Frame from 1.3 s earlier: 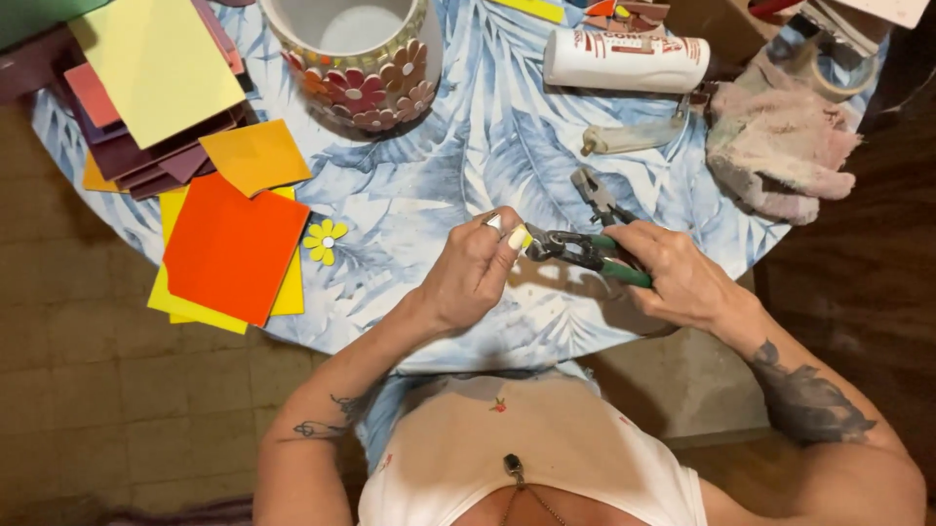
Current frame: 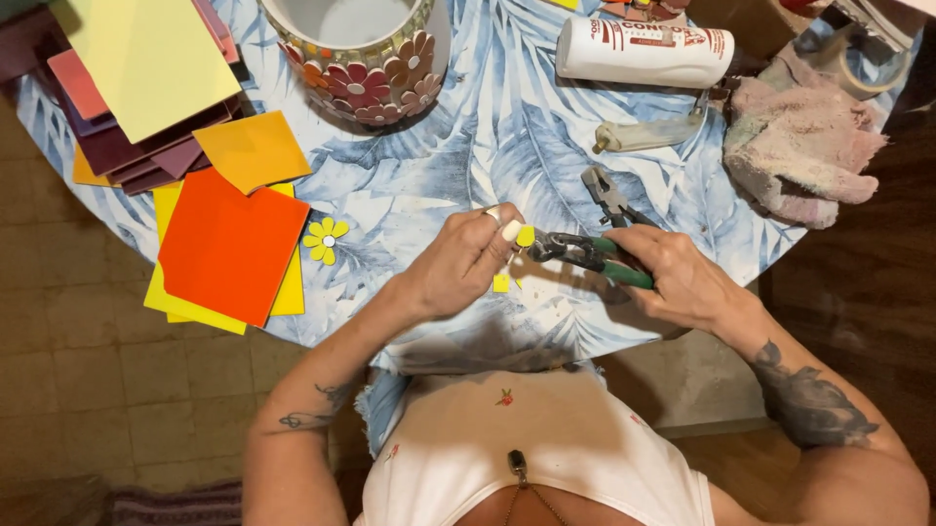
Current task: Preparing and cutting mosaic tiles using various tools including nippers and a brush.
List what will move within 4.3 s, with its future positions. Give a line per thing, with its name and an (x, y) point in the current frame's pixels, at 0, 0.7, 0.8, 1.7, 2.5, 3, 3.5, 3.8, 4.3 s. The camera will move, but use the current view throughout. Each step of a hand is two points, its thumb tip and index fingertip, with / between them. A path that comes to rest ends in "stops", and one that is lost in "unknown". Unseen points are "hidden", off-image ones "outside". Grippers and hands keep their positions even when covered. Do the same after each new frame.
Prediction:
small yellow tile piece: (525, 235) (524, 241) (524, 240) (524, 243) (523, 243) (524, 247) (526, 254) stops
left hand: (511, 226)/(519, 247) (515, 236)/(517, 255) (511, 237)/(517, 257) (511, 240)/(521, 258) (511, 238)/(520, 262) (513, 242)/(519, 263) (513, 241)/(520, 265) stops

